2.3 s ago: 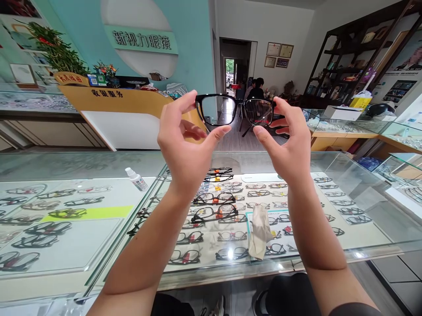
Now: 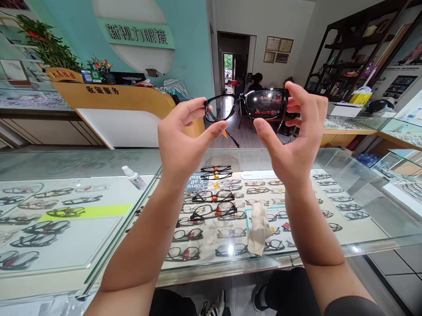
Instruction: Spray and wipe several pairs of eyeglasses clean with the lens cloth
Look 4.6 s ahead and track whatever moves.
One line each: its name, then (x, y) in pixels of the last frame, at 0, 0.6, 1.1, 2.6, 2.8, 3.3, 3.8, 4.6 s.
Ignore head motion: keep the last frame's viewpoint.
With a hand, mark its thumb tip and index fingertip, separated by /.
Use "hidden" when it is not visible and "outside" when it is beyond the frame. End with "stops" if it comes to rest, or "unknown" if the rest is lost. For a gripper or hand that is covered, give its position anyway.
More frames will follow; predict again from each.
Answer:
black-framed eyeglasses: (243, 105) (235, 104) (232, 106) (238, 112) (237, 112) (240, 115) (249, 131) (240, 247)
left hand: (229, 127)/(211, 100) (227, 125)/(196, 88) (228, 123)/(195, 85) (232, 134)/(193, 93) (232, 135)/(199, 92) (231, 136)/(205, 95) (247, 154)/(226, 108) (240, 264)/(214, 215)
right hand: (259, 122)/(286, 76) (254, 125)/(270, 89) (251, 127)/(260, 100) (276, 113)/(263, 100) (278, 112)/(261, 100) (284, 113)/(261, 100) (254, 131)/(251, 136) (250, 245)/(246, 247)

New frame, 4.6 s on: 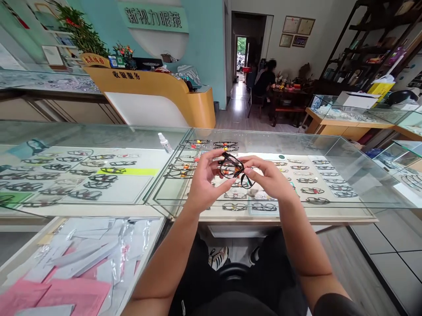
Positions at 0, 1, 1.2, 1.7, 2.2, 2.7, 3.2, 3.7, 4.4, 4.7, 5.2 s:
black-framed eyeglasses: (237, 170) (224, 166) (214, 161) (193, 148) (192, 151) stops
clear gray eyeglasses with red tag: (191, 147) (191, 147) (191, 147) (191, 147) (191, 147) (196, 145) (196, 144) (203, 138) (237, 139) (239, 141) (241, 143)
left hand: (237, 179)/(223, 151) (229, 171)/(228, 170) (215, 163)/(214, 163) (189, 147)/(190, 146) (190, 152)/(192, 150) (190, 145)/(190, 143) (193, 147)/(191, 144) (203, 140)/(200, 139) (237, 141)/(233, 143) (239, 144)/(235, 146) (240, 146)/(237, 149)
right hand: (243, 169)/(242, 174) (228, 177)/(222, 171) (224, 173)/(221, 171) (245, 144)/(258, 152) (246, 146)/(256, 153) (244, 145)/(255, 152) (242, 145)/(254, 153) (245, 143)/(255, 153) (252, 135)/(255, 146) (243, 147)/(249, 145) (242, 150)/(249, 148)

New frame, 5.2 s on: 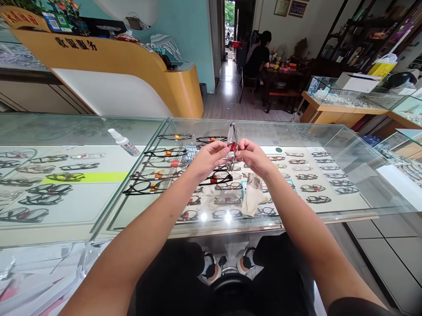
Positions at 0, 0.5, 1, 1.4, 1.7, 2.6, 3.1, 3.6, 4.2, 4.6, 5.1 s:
clear gray eyeglasses with red tag: (232, 147) (233, 148) (231, 146) (228, 143) (227, 141) (237, 145) (232, 140) (212, 131) (235, 138) (243, 134) (246, 133)
left hand: (231, 150)/(227, 151) (232, 151)/(228, 152) (230, 146)/(225, 148) (224, 143)/(221, 146) (224, 142)/(221, 146) (233, 150)/(230, 153) (229, 144)/(225, 147) (211, 131)/(207, 136) (234, 152)/(231, 150) (217, 137)/(216, 133) (123, 123)/(107, 127)
right hand: (235, 155)/(244, 151) (235, 154)/(245, 151) (242, 149)/(248, 145) (259, 135)/(260, 138) (258, 138)/(258, 139) (235, 147)/(241, 135) (245, 145)/(247, 139) (242, 143)/(252, 139) (225, 158)/(223, 152) (230, 152)/(228, 142) (236, 148)/(233, 140)

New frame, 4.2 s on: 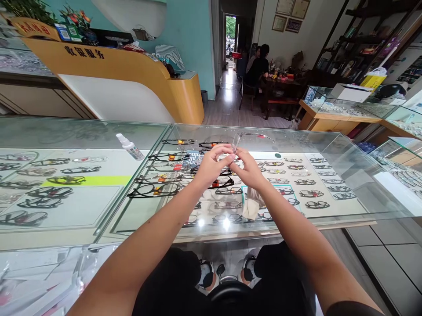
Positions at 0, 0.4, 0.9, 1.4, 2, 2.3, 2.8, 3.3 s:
clear gray eyeglasses with red tag: (237, 143) (246, 140) (249, 139) (250, 137) (252, 134) (248, 135) (245, 136) (240, 139)
small white spray bottle: (131, 147) (131, 147) (131, 147) (123, 141) (198, 142) (196, 148) (206, 144) (202, 146)
left hand: (236, 157)/(233, 155) (220, 143)/(220, 138) (131, 128)/(115, 131) (135, 131)/(127, 132) (195, 127)/(196, 132) (193, 126)/(197, 138) (213, 142)/(210, 131) (187, 123)/(208, 149)
right hand: (228, 162)/(225, 156) (232, 157)/(230, 147) (238, 153)/(235, 145) (240, 152)/(236, 144) (247, 144)/(240, 142) (246, 146)/(236, 145) (244, 148)/(235, 147) (241, 150)/(230, 152)

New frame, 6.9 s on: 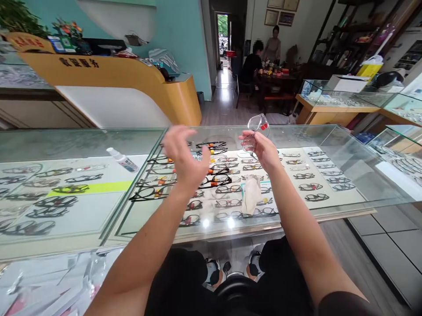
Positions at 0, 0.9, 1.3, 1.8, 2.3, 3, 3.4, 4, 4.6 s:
clear gray eyeglasses with red tag: (255, 130) (252, 131) (251, 132) (249, 131) (249, 132) (251, 131) (255, 128) (234, 138) (227, 151)
beige lens cloth: (251, 196) (251, 196) (253, 189) (254, 189) (256, 187) (253, 203) (235, 169) (215, 146) (222, 142)
left hand: (204, 151)/(194, 138) (247, 200)/(244, 200) (249, 196)/(246, 196) (254, 199)/(247, 197) (249, 196)/(248, 199) (259, 190)/(248, 192) (227, 153)/(230, 154) (210, 140)/(211, 137) (221, 154)/(218, 155)
right hand: (253, 133)/(243, 134) (251, 134)/(241, 135) (250, 135)/(239, 136) (248, 136)/(238, 136) (247, 136)/(237, 137) (249, 136)/(239, 136) (254, 134)/(243, 134) (238, 147)/(226, 151) (230, 152)/(222, 160)

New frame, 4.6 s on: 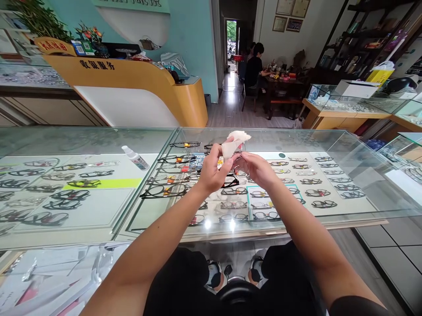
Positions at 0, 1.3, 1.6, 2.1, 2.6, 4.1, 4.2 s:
clear gray eyeglasses with red tag: (237, 153) (233, 156) (232, 161) (231, 159) (231, 162) (230, 155) (230, 156)
beige lens cloth: (233, 144) (227, 156) (232, 151) (230, 153) (228, 157) stops
left hand: (232, 156)/(228, 156) (233, 152)/(231, 159) (232, 153)/(230, 154) (234, 153)/(230, 151) (229, 146)/(228, 152) (234, 153)/(229, 149) (230, 147)/(228, 151)
right hand: (241, 154)/(232, 161) (230, 166)/(224, 178) (232, 164)/(222, 174) (232, 163)/(225, 174) (230, 166)/(223, 179) (232, 163)/(229, 168) (229, 165)/(227, 169)

